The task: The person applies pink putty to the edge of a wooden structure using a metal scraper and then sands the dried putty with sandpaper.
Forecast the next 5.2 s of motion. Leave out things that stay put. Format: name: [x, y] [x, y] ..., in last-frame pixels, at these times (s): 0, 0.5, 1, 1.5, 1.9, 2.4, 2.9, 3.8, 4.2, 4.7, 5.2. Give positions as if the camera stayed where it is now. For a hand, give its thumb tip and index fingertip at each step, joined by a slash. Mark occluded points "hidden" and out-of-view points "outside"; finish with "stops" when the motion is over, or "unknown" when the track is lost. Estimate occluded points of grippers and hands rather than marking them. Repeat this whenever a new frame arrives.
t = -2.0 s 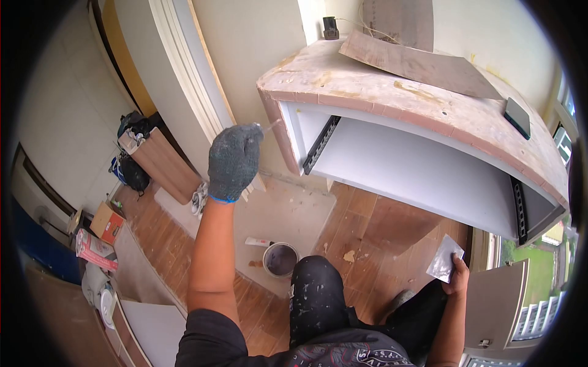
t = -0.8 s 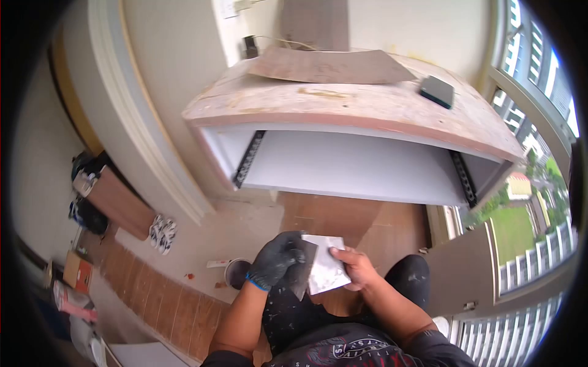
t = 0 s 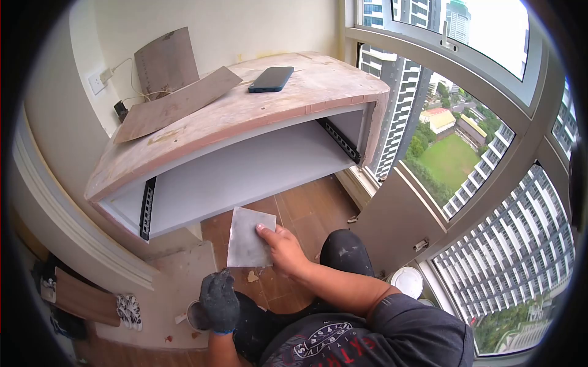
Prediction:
metal scraper with pink putty on its edge: [213, 262] [237, 243] [352, 178] [372, 157] [379, 145] [379, 138] [280, 253] [329, 221] [291, 229] [282, 277] [350, 208]
shiny rectangular metal scraper: [252, 238] [273, 262] [376, 221] [379, 227] [377, 227] [375, 228] [374, 227] [378, 198] [332, 243] [308, 243] hidden
left hand: [227, 286]/[227, 276] [231, 257]/[224, 241] [342, 178]/[345, 168] [360, 158]/[363, 154] [367, 144]/[371, 141] [366, 137]/[369, 132] [286, 252]/[283, 244] [328, 239]/[341, 224] [285, 224]/[273, 194] [294, 259]/[281, 248] [341, 205]/[343, 199]
right hand: [260, 224]/[247, 227] [278, 250]/[270, 256] [384, 212]/[369, 211] [386, 219]/[373, 218] [385, 220]/[372, 219] [382, 220]/[371, 219] [382, 221]/[369, 219] [388, 198]/[376, 194] [337, 232]/[326, 235] [314, 231]/[303, 234] [327, 223]/[328, 218]

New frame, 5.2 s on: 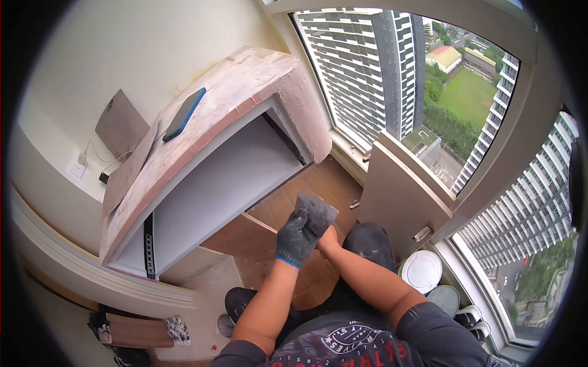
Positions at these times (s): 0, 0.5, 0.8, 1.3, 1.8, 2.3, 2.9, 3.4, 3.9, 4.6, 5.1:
metal scraper with pink putty on its edge: [315, 214] [332, 184] [333, 183] [335, 183] [319, 212] [292, 270] [255, 257] [231, 243] [108, 160] [116, 180] [118, 174]
shiny rectangular metal scraper: hidden hidden hidden hidden hidden [293, 240] [295, 246] [275, 243] [255, 240] [258, 239] [261, 238]
left hand: [303, 213]/[306, 204] [322, 184]/[326, 178] [323, 182]/[328, 176] [323, 181]/[326, 176] [305, 206]/[311, 200] [287, 271]/[285, 262] [252, 264]/[255, 244] [252, 273]/[253, 260] [101, 165]/[96, 150] [108, 181]/[104, 177] [110, 176]/[107, 171]
right hand: [305, 228]/[308, 220] [302, 230]/[305, 223] [303, 230]/[305, 225] [302, 230]/[305, 228] [304, 229]/[306, 230] [295, 228]/[294, 233] [292, 238]/[299, 241] [268, 238]/[274, 238] [255, 240]/[261, 245] [264, 240]/[269, 245] [262, 241]/[268, 244]

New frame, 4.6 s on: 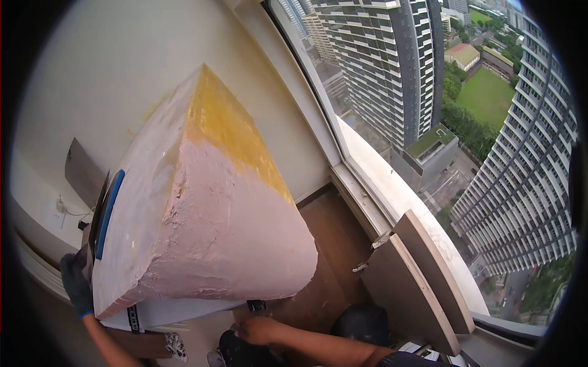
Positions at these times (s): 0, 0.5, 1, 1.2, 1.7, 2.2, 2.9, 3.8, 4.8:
metal scraper with pink putty on its edge: [81, 259] [80, 255] [66, 257] [83, 344] outside outside [208, 350] outside [212, 358]
shiny rectangular metal scraper: [229, 332] [232, 330] [217, 338] [213, 355] outside outside [187, 366] [200, 353] [190, 361]
left hand: [73, 264]/[70, 255] [72, 262]/[70, 254] [60, 266]/[57, 258] unknown
right hand: [235, 335]/[244, 331] [233, 337]/[242, 333] [215, 344]/[224, 336] [206, 350]/[213, 349] outside outside outside [196, 353]/[208, 353] [189, 365]/[199, 363]

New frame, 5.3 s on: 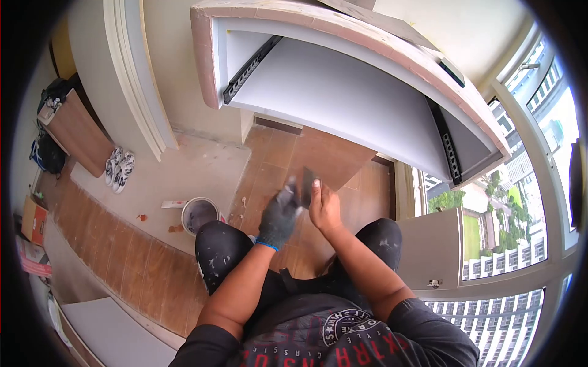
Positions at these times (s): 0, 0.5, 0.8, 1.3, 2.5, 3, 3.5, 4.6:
metal scraper with pink putty on its edge: [296, 195] [304, 204] [295, 192] [303, 199] hidden [276, 188] hidden hidden
shiny rectangular metal scraper: [309, 187] [306, 192] [305, 198] [323, 189] [315, 218] [326, 191] [296, 192] [293, 191]
left hand: [297, 200]/[296, 189] [304, 209]/[305, 198] [300, 203]/[295, 193] [301, 204]/[302, 193] [304, 209]/[312, 194] [275, 189]/[271, 179] [290, 204]/[290, 191] [294, 204]/[291, 188]
right hand: [315, 182]/[314, 193] [316, 188]/[311, 204] [318, 193]/[311, 206] [344, 181]/[330, 191] [301, 210]/[300, 220] [342, 183]/[331, 182] [293, 215]/[292, 199] [303, 184]/[299, 192]

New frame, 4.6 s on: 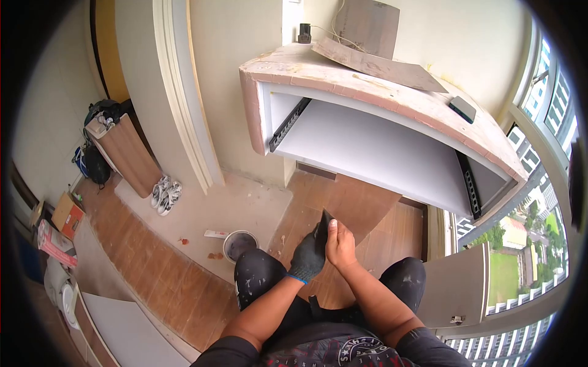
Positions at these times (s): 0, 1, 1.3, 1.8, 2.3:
shiny rectangular metal scraper: [324, 228] [343, 225] [347, 227] [343, 229] [344, 237]
left hand: [325, 239]/[324, 226] [345, 254]/[348, 240] [348, 251]/[346, 236] [349, 257]/[346, 243] [337, 241]/[332, 228]
right hand: [332, 221]/[330, 228] [364, 223]/[345, 225] [365, 227]/[345, 227] [363, 227]/[341, 230] [354, 235]/[344, 244]

